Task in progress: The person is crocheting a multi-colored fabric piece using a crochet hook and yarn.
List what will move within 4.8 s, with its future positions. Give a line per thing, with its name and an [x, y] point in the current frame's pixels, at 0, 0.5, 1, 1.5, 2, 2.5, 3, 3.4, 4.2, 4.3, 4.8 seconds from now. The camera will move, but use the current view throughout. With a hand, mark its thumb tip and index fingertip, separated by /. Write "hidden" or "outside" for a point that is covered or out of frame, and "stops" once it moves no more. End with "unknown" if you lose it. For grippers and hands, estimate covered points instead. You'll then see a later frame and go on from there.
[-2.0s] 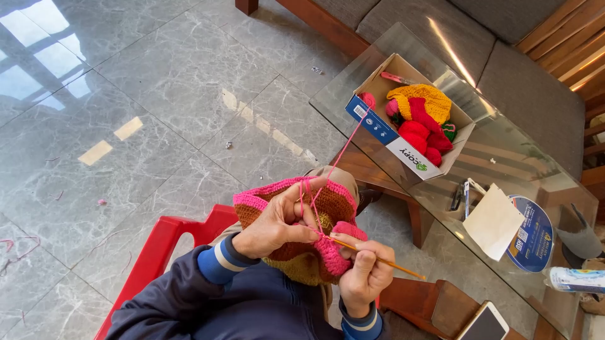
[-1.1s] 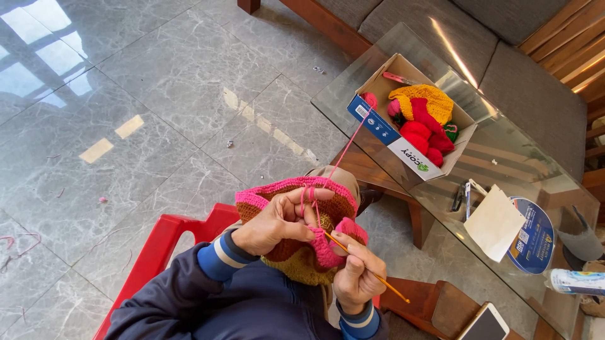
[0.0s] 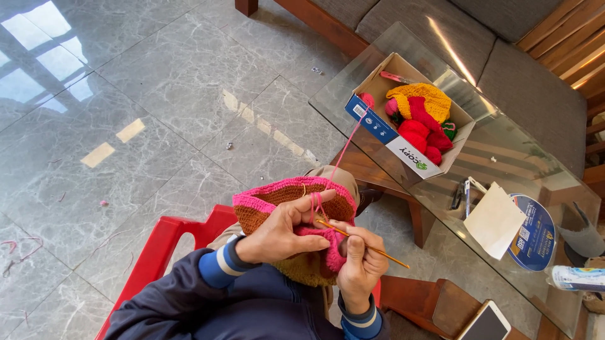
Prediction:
orange crochet hook: [363, 244] [365, 238] [367, 238] [339, 258] [360, 239] [350, 249] [365, 247] [349, 255] [369, 263] [374, 261] [349, 255]
left hand: [328, 242]/[336, 189] [319, 241]/[333, 206] [315, 238]/[328, 214] [321, 232]/[330, 203] [326, 240]/[325, 232] [315, 220]/[326, 196] [326, 259]/[319, 168] [333, 239]/[306, 172] [316, 237]/[324, 180] [317, 237]/[326, 180] [336, 242]/[325, 183]
right hand: [355, 237]/[349, 232] [361, 234]/[352, 226] [360, 234]/[350, 231] [331, 248]/[329, 244] [350, 233]/[340, 232] [351, 244]/[338, 248] [369, 244]/[358, 242] [339, 243]/[340, 233] [364, 257]/[357, 251] [369, 255]/[359, 252] [339, 244]/[339, 233]

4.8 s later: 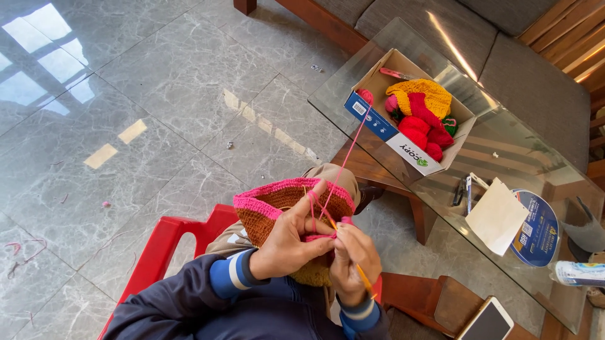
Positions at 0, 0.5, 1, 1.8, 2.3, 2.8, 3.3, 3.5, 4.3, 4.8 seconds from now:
orange crochet hook: [349, 253] [364, 267] [372, 271] [363, 243] [324, 186] [369, 233] [374, 244] [375, 244] [368, 223] [376, 236]
pink, brown and yellow crocheted piece: [299, 229] [299, 230] [302, 230] [297, 230] [312, 216] [296, 231] stops
left hand: [336, 241]/[324, 181] [321, 234]/[324, 176] [318, 246]/[334, 189] [327, 236]/[315, 241] [276, 197]/[276, 193] [335, 229]/[331, 233] [308, 200]/[300, 191] [301, 212]/[319, 214] [320, 228]/[330, 200] [320, 227]/[329, 199]
right hand: [339, 242]/[338, 232] [354, 256]/[352, 244] [360, 262]/[359, 252] [352, 238]/[343, 234] [400, 218]/[406, 215] [347, 230]/[343, 227] [350, 237]/[345, 228] [350, 239]/[345, 232] [361, 222]/[354, 217] [357, 230]/[350, 226]

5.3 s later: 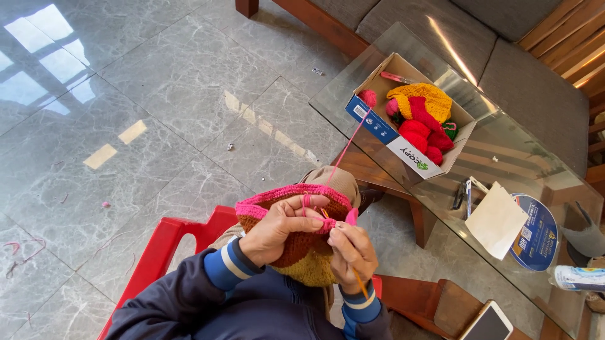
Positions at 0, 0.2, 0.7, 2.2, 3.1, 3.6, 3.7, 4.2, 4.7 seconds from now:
orange crochet hook: [345, 253] [365, 264] [359, 244] [360, 273] [344, 245] [357, 268] [359, 269] [362, 267] [354, 246]
left hand: [320, 223]/[327, 201] [317, 223]/[320, 211] [329, 233]/[329, 184] [317, 229]/[322, 182] [331, 236]/[326, 179] [313, 226]/[328, 186] [312, 228]/[330, 195] [314, 235]/[334, 203] [337, 240]/[338, 188]
right hand: [336, 238]/[332, 236] [345, 248]/[344, 240] [341, 232]/[341, 227] [355, 270]/[352, 257] [340, 246]/[339, 237] [350, 263]/[349, 250] [354, 264]/[350, 255] [356, 262]/[353, 253] [345, 242]/[346, 238]

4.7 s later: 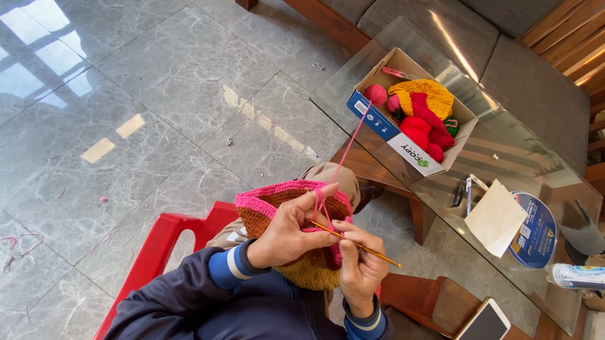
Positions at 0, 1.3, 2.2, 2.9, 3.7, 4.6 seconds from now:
orange crochet hook: [354, 244] [368, 247] [359, 234] [370, 255] [360, 258] [347, 251]
left hand: [338, 238]/[339, 185] [316, 230]/[326, 199] [327, 233]/[330, 222] [308, 217]/[335, 212] [331, 235]/[331, 176] [335, 241]/[337, 186]
right hand: [346, 240]/[347, 236] [357, 242]/[351, 234] [354, 232]/[347, 226] [374, 249]/[363, 252] [353, 250]/[349, 243] [342, 251]/[343, 243]

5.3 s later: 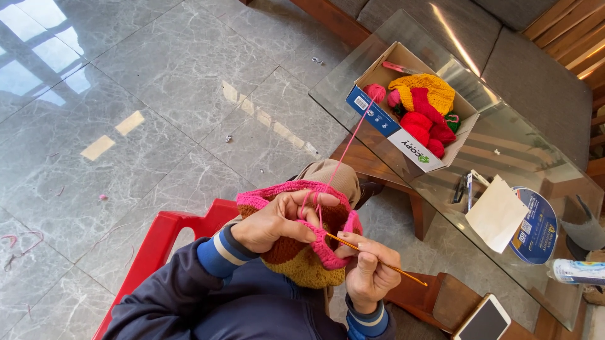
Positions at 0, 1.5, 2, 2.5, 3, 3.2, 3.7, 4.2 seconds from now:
orange crochet hook: [376, 260] [371, 248] [371, 245] [356, 224] [363, 236] [345, 247] [362, 257] [357, 267]
left hand: [317, 235]/[337, 203] [320, 238]/[319, 236] [309, 243]/[309, 244] [333, 230]/[323, 231] [336, 230]/[325, 178] [337, 230]/[332, 185] [327, 224]/[335, 196] [312, 225]/[324, 208]
right hand: [368, 254]/[364, 246] [364, 244]/[357, 237] [366, 242]/[352, 238] [360, 221]/[347, 220] [356, 230]/[349, 225] [337, 236]/[340, 233] [354, 248]/[353, 237] [346, 258]/[346, 248]

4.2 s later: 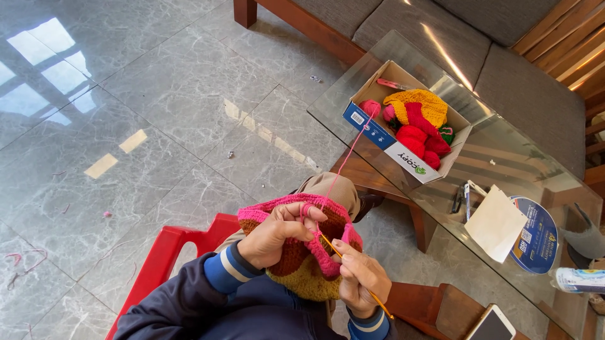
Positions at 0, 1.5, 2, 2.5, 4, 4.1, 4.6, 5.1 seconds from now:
orange crochet hook: [356, 276] [361, 275] [371, 253] [357, 268] [380, 247] [379, 246] [383, 244] [370, 255]
left hand: [311, 236]/[323, 219] [316, 237]/[327, 220] [322, 236]/[331, 213] [332, 242]/[340, 206] [323, 233]/[331, 219] [323, 233]/[331, 219] [324, 234]/[329, 220] [320, 227]/[326, 214]
right hand: [345, 267]/[345, 257] [347, 265]/[350, 256] [369, 250]/[360, 244] [348, 259]/[347, 246] [382, 246]/[371, 241] [378, 243]/[368, 240] [382, 239]/[372, 238] [359, 248]/[354, 238]

